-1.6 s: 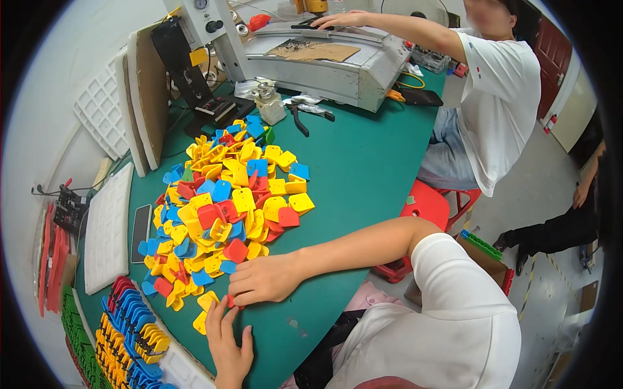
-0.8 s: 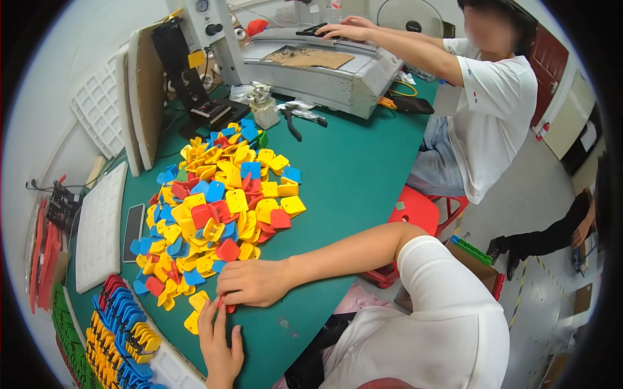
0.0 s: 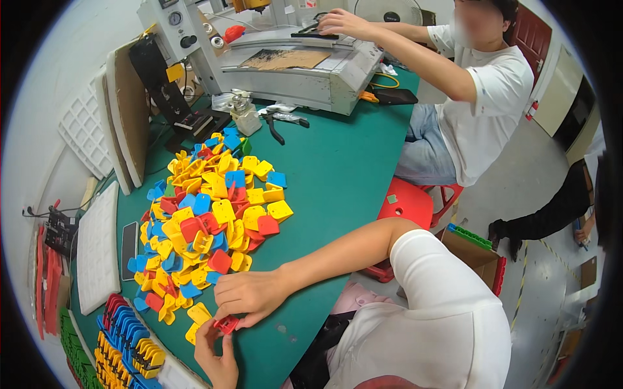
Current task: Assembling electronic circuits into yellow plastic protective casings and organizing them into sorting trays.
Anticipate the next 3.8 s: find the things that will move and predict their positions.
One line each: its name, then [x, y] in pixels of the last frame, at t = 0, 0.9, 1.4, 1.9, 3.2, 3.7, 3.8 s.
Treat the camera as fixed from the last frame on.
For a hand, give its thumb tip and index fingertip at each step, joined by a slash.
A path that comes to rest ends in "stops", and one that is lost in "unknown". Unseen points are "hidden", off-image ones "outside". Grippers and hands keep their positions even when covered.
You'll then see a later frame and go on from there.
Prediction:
round black watch case: hidden hidden [240, 275] [217, 329] [221, 327] [228, 327] [229, 326]
red plastic clip: [227, 324] [224, 299] stops
left hand: [226, 335]/[209, 322] [220, 334]/[208, 315] [207, 333]/[220, 312] [195, 326]/[210, 309] [218, 335]/[207, 308] [234, 334]/[221, 323] [234, 334]/[221, 323]
right hand: [239, 326]/[222, 318] [304, 210]/[291, 172] [261, 287]/[220, 242] [243, 327]/[207, 311] [241, 328]/[218, 323] [239, 326]/[222, 313] [241, 327]/[224, 314]

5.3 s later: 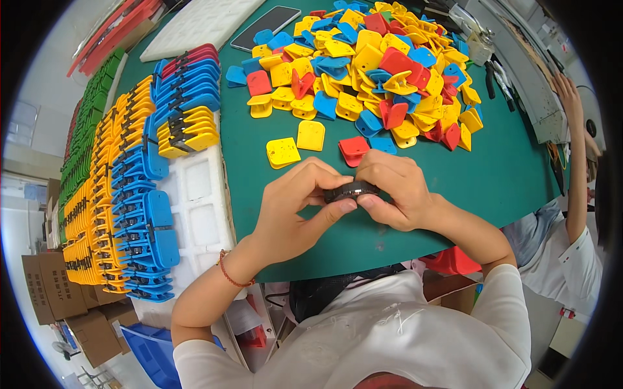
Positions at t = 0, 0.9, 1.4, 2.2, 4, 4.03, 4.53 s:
round black watch case: [351, 192] [352, 199] [330, 172] [339, 171] [300, 140] [299, 141] [321, 148]
yellow plastic clip: hidden hidden [465, 125] [390, 175] [325, 165] [323, 166] [308, 171]
yellow plastic clip: hidden hidden hidden hidden [447, 106] [446, 103] [372, 112]
left hand: [349, 205]/[343, 185] [351, 213]/[343, 192] [335, 180]/[329, 153] [336, 187]/[328, 160] [298, 147]/[301, 126] [299, 146]/[301, 126] [325, 162]/[305, 136]
right hand: [356, 202]/[363, 187] [357, 208]/[362, 193] [453, 122]/[461, 116] [403, 190]/[432, 185] [449, 116]/[447, 93] [451, 112]/[447, 90] [386, 118]/[384, 96]

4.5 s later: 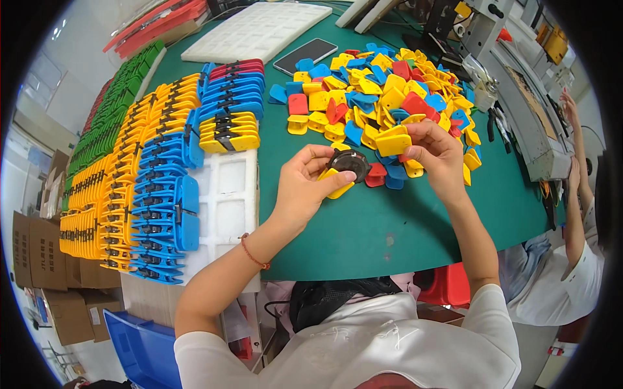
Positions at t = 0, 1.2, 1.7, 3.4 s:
round black watch case: [349, 166] [290, 147] [228, 148] [218, 146]
yellow plastic clip: [393, 142] [315, 148] [246, 154] [237, 156]
left hand: [352, 177]/[336, 155] [287, 155]/[288, 139] [219, 152]/[222, 142] [216, 164]/[222, 143]
right hand: [404, 148]/[404, 131] [403, 164]/[404, 130] [442, 209]/[439, 192] [521, 335]/[533, 319]

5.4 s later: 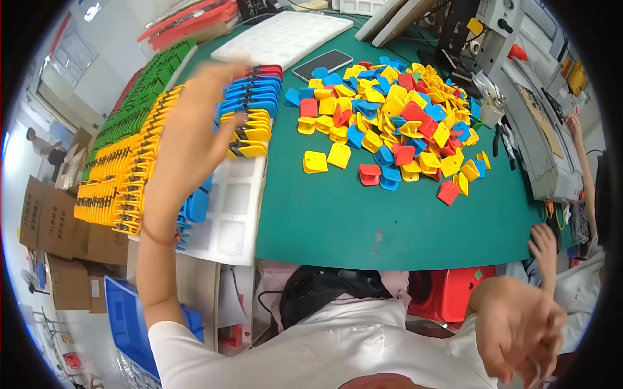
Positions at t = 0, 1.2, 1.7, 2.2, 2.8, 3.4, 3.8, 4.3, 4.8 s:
round black watch case: hidden hidden hidden hidden [379, 188] [349, 172] [353, 178] [354, 180] [347, 182]
left hand: [236, 121]/[238, 82] [245, 154]/[246, 138] [346, 171]/[355, 153] [336, 176]/[351, 159] [344, 162]/[369, 172] [331, 152]/[356, 151] [345, 174]/[356, 156] [347, 177]/[358, 154] [343, 181]/[356, 157]
right hand: [512, 360]/[545, 353] [403, 255]/[409, 266] [390, 216]/[375, 203] [465, 214]/[482, 191] [388, 211]/[394, 151] [367, 193]/[366, 162] [366, 197]/[359, 169] [366, 198]/[359, 171] [359, 199]/[356, 176]

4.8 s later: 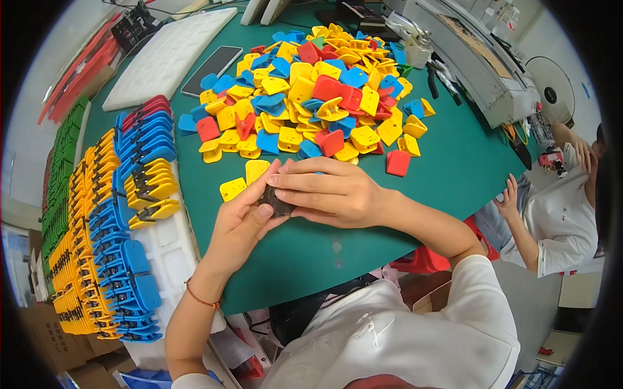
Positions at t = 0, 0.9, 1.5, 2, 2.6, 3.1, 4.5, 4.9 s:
round black watch case: [278, 198] [294, 197] [304, 218] [266, 184] [284, 185] [278, 188] [262, 174] [266, 179]
yellow plastic clip: hidden hidden hidden [367, 138] [324, 184] [316, 186] [248, 193] [248, 197]
yellow plastic clip: hidden hidden hidden hidden hidden hidden [301, 129] [284, 163]
left hand: [272, 202]/[278, 162] [294, 212]/[291, 185] [298, 223]/[294, 208] [265, 187]/[263, 170] [285, 201]/[269, 179] [280, 203]/[268, 181] [261, 177]/[253, 162] [275, 191]/[259, 165]
right hand: [301, 210]/[285, 190] [305, 203]/[311, 180] [310, 228]/[321, 212] [376, 151]/[367, 129] [344, 193]/[329, 173] [341, 195]/[324, 175] [301, 139]/[292, 108] [286, 161]/[285, 148]

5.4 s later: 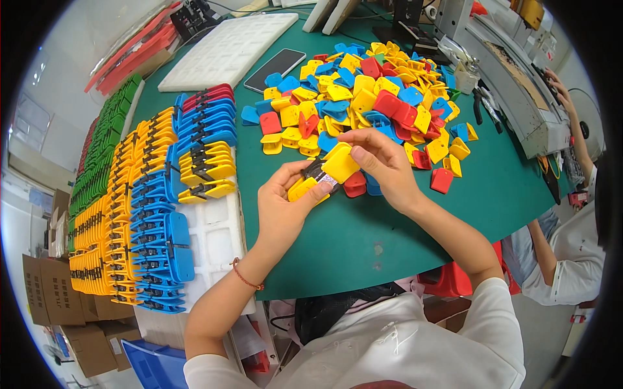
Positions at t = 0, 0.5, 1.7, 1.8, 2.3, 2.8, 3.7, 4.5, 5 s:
round black watch case: [322, 176] [316, 174] [317, 169] [322, 172] [324, 173] [319, 175] [199, 201] stops
yellow plastic clip: [306, 191] [296, 187] [306, 185] [311, 188] [315, 190] [307, 188] hidden [193, 206] [193, 206]
yellow plastic clip: [341, 162] [338, 166] [361, 138] [359, 141] [345, 162] [341, 165] [219, 198] stops
left hand: [328, 185]/[316, 164] [322, 184]/[313, 167] [320, 175]/[305, 159] [324, 180]/[310, 160] [330, 187]/[318, 162] [324, 188]/[310, 166] [200, 208]/[195, 197] [211, 217]/[200, 192] unknown
right hand: [353, 150]/[342, 140] [349, 172]/[343, 155] [361, 140]/[360, 122] [364, 136]/[359, 124] [349, 156]/[345, 146] [342, 164]/[339, 150] [324, 222]/[315, 192] [321, 228]/[309, 205] [333, 217]/[315, 201]

